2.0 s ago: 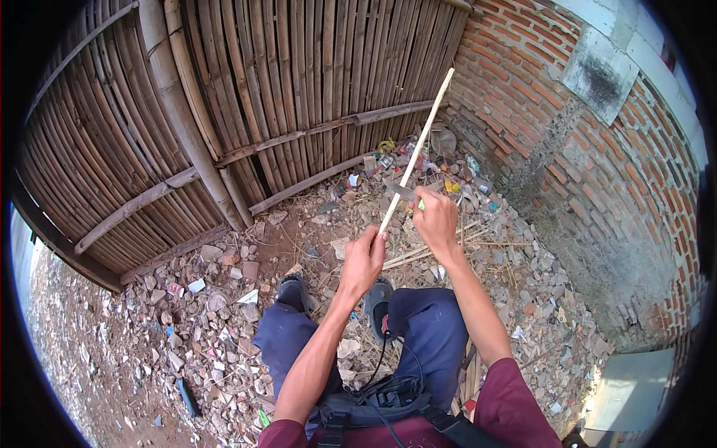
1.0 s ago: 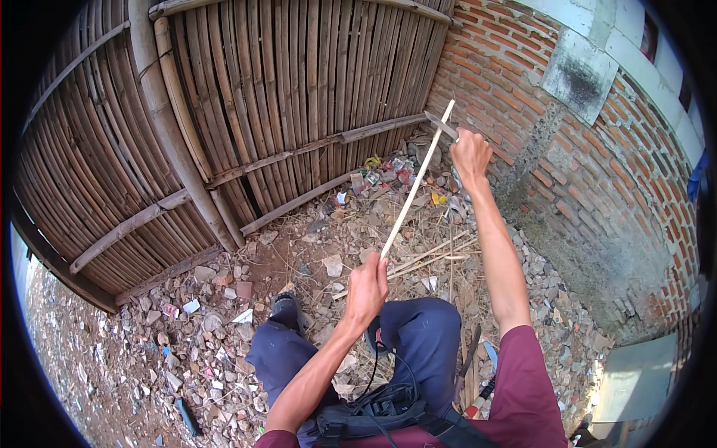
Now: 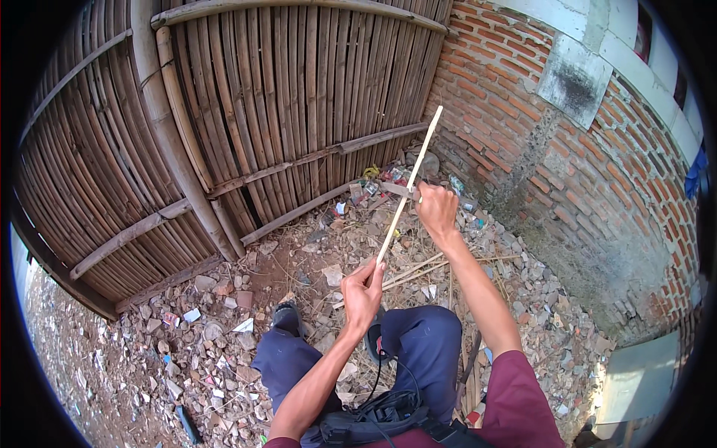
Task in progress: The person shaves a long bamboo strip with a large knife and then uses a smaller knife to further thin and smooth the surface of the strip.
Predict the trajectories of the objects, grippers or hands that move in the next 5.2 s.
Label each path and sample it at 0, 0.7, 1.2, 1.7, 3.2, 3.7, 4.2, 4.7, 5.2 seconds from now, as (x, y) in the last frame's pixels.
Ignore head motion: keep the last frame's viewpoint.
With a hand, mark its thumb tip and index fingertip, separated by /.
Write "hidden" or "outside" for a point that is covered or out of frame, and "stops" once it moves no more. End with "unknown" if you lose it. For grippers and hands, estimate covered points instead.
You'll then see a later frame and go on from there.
long bamboo strip: (410, 185) (411, 182) (402, 184) (417, 188) (418, 189) (418, 157) (370, 155) (319, 224) (327, 278)
small green-handled knife: (407, 193) (480, 147) (392, 204) (440, 133) (436, 132) (484, 156) (461, 299) (438, 370) (437, 362)
left hand: (381, 266)/(374, 258) (378, 268)/(380, 263) (374, 264)/(376, 273) (384, 269)/(385, 275) (386, 269)/(385, 275) (384, 252)/(383, 260) (383, 157)/(375, 167) (303, 250)/(300, 258) (321, 289)/(312, 299)
right hand: (425, 191)/(420, 190) (464, 166)/(456, 169) (410, 202)/(407, 200) (454, 143)/(450, 142) (447, 140)/(447, 139) (481, 178)/(473, 182) (458, 361)/(464, 363) (429, 376)/(434, 374) (453, 388)/(464, 388)

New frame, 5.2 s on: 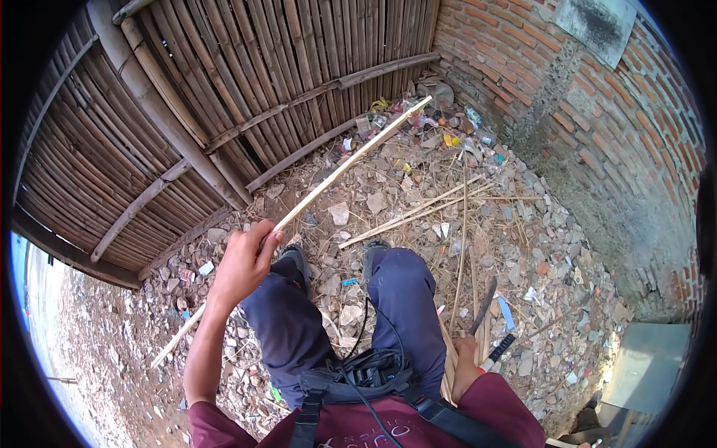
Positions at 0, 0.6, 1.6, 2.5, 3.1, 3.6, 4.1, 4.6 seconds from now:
long bamboo strip: (287, 220) (249, 255) (315, 248) (300, 254) (310, 231) (295, 239) (314, 240) (324, 237)
large machete: (483, 308) (477, 302) (406, 246) (377, 210) (374, 157) (423, 155) (391, 156) (352, 161)
left hand: (278, 232)/(273, 244) (294, 229)/(287, 236) (350, 234)/(348, 235) (339, 234)/(331, 238) (321, 231)/(309, 234) (303, 238)/(293, 243) (319, 243)/(309, 246) (325, 245)/(314, 249)
right hand: (462, 338)/(473, 339) (460, 331)/(460, 334) (408, 268)/(414, 270) (398, 254)/(404, 251) (410, 201)/(413, 199) (426, 213)/(431, 215) (422, 219)/(424, 215) (408, 213)/(407, 203)

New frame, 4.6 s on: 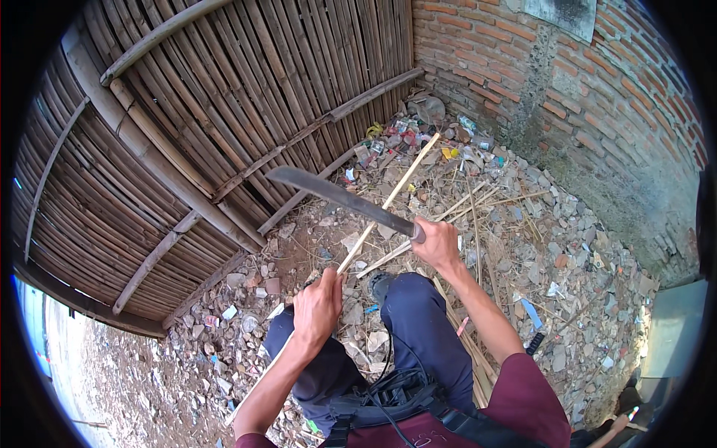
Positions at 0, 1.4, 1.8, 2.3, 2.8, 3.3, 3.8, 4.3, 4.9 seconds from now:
long bamboo strip: (338, 272) (338, 283) (330, 291) (333, 291) (330, 289) (331, 292) (323, 295) (344, 297) (344, 300)
large machete: (350, 200) (392, 145) (415, 129) (400, 146) (360, 173) (324, 223) (419, 132) (334, 229) (388, 155)
left hand: (340, 279)/(331, 284) (331, 299)/(321, 303) (326, 307)/(316, 312) (324, 307)/(314, 315) (325, 306)/(316, 314) (328, 306)/(323, 316) (315, 317)/(313, 329) (335, 315)/(333, 333) (330, 330)/(322, 339)
right hand: (417, 235)/(414, 226) (436, 197)/(436, 194) (449, 194)/(450, 189) (438, 206)/(436, 194) (426, 215)/(423, 210) (405, 227)/(404, 223) (445, 198)/(447, 199) (419, 238)/(415, 228) (440, 213)/(435, 203)

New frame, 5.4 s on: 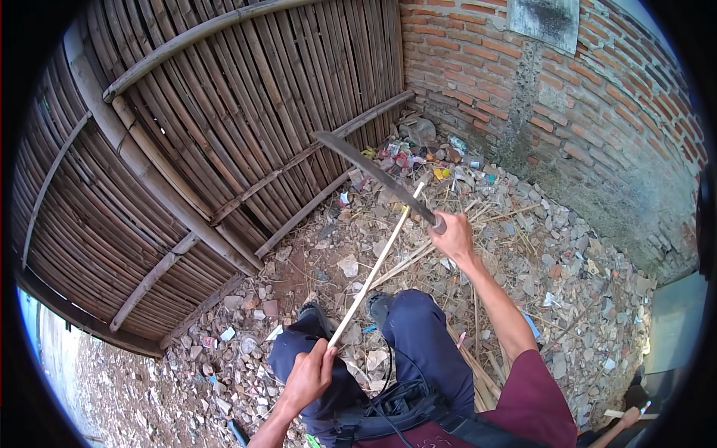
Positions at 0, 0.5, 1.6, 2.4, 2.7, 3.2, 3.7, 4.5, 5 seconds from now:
long bamboo strip: (348, 315) (348, 314) (348, 309) (347, 305) (347, 306) (345, 294) (356, 303) (356, 310) (359, 315)
large machete: (382, 177) (351, 234) (338, 212) (329, 249) (374, 172) (341, 220) (353, 192) (389, 158) (412, 138)
left hand: (334, 349)/(326, 358) (334, 349)/(328, 357) (335, 343)/(329, 348) (331, 342)/(327, 345) (330, 342)/(327, 340) (328, 331)/(325, 331) (341, 333)/(337, 342) (337, 342)/(333, 359) (336, 354)/(333, 367)
right hand: (431, 227)/(429, 223) (424, 246)/(420, 238) (417, 237)/(414, 231) (417, 247)/(411, 241) (433, 227)/(429, 221) (419, 258)/(414, 250) (409, 253)/(410, 251) (419, 231)/(418, 229) (435, 212)/(436, 209)

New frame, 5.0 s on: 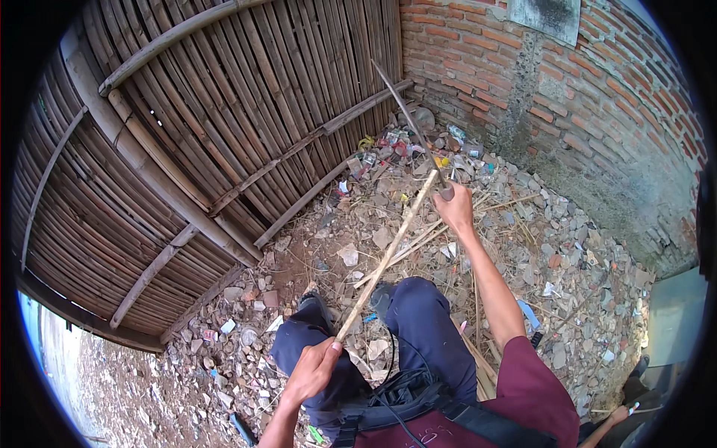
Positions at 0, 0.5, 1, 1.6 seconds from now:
long bamboo strip: (361, 304) (341, 292) (358, 285) (353, 287)
large machete: (412, 125) (402, 162) (318, 249) (353, 174)
left hand: (339, 344)/(336, 358) (331, 321)/(330, 343) (342, 320)/(337, 348) (338, 325)/(335, 342)
right hand: (436, 200)/(436, 197) (429, 231)/(432, 233) (404, 259)/(399, 252) (412, 226)/(410, 220)

